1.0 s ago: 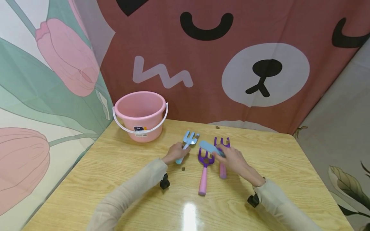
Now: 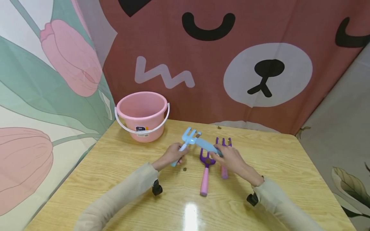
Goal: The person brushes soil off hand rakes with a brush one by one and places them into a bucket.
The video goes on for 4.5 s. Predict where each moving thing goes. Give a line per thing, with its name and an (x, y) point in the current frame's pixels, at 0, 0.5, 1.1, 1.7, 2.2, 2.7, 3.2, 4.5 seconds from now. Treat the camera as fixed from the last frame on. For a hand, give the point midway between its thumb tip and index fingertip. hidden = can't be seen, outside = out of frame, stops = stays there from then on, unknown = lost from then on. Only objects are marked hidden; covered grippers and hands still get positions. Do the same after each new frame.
light blue brush: (208, 146) (207, 143) (208, 143) (210, 142) (205, 144) (212, 140) stops
left hand: (189, 151) (191, 158) (192, 159) (191, 157) (189, 157) stops
right hand: (213, 151) (214, 150) (214, 150) (215, 148) (210, 150) (217, 147) stops

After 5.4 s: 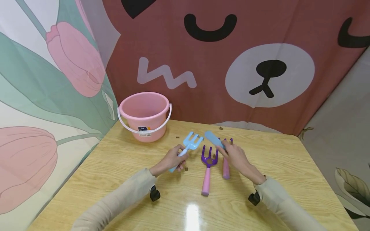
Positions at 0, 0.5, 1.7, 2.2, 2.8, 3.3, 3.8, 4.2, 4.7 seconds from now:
light blue brush: (214, 140) (214, 139) (213, 141) (202, 145) (200, 144) (201, 144) (202, 145) (205, 144) (201, 149)
left hand: (189, 154) (189, 156) (190, 158) (194, 160) (194, 160) (195, 161) (195, 162) (192, 157) (192, 155)
right hand: (220, 148) (219, 145) (218, 147) (208, 150) (207, 151) (208, 151) (208, 152) (211, 151) (208, 156)

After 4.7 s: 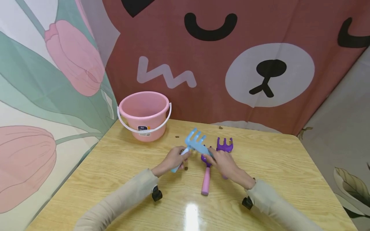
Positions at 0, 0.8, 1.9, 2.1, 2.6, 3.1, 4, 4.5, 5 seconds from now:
light blue hand rake: (186, 150) (184, 149) (184, 149) (185, 148) (183, 149) (181, 147) (179, 137) (172, 125) (163, 115)
light blue brush: (201, 149) (203, 149) (208, 143) (202, 149) (206, 147) (209, 146) (208, 153) stops
left hand: (192, 154) (190, 152) (189, 152) (190, 153) (189, 152) (187, 150) (184, 141) (178, 128) (168, 116)
right hand: (208, 155) (210, 156) (214, 153) (209, 155) (213, 156) (215, 155) (214, 160) stops

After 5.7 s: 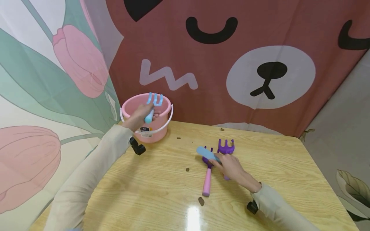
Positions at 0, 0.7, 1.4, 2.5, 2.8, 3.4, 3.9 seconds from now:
light blue brush: (208, 154) (209, 154) (209, 154) (212, 153) (213, 153) (217, 151) (223, 148)
right hand: (214, 162) (214, 161) (214, 159) (218, 161) (219, 160) (223, 157) (227, 150)

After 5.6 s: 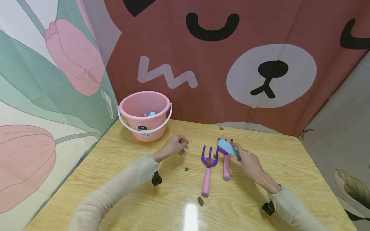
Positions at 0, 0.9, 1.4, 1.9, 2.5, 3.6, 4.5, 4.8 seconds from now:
light blue brush: (229, 148) (228, 149) (228, 149) (228, 149) (228, 149) (228, 151) (217, 148) (214, 151)
purple hand rake with pink handle: (208, 170) (208, 170) (208, 170) (208, 170) (207, 169) (200, 165) (200, 160) (199, 158)
left hand: (189, 144) (204, 167) (208, 175) (208, 177) (206, 175) (203, 171) (205, 164) (204, 162)
right hand: (232, 151) (232, 151) (232, 151) (232, 151) (233, 152) (231, 154) (220, 151) (216, 153)

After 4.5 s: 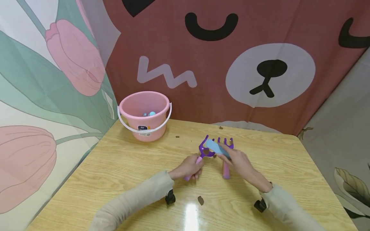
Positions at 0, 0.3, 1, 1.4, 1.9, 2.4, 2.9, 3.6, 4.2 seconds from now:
light blue brush: (217, 148) (213, 150) (214, 150) (209, 151) (214, 145) (216, 144) (212, 149) stops

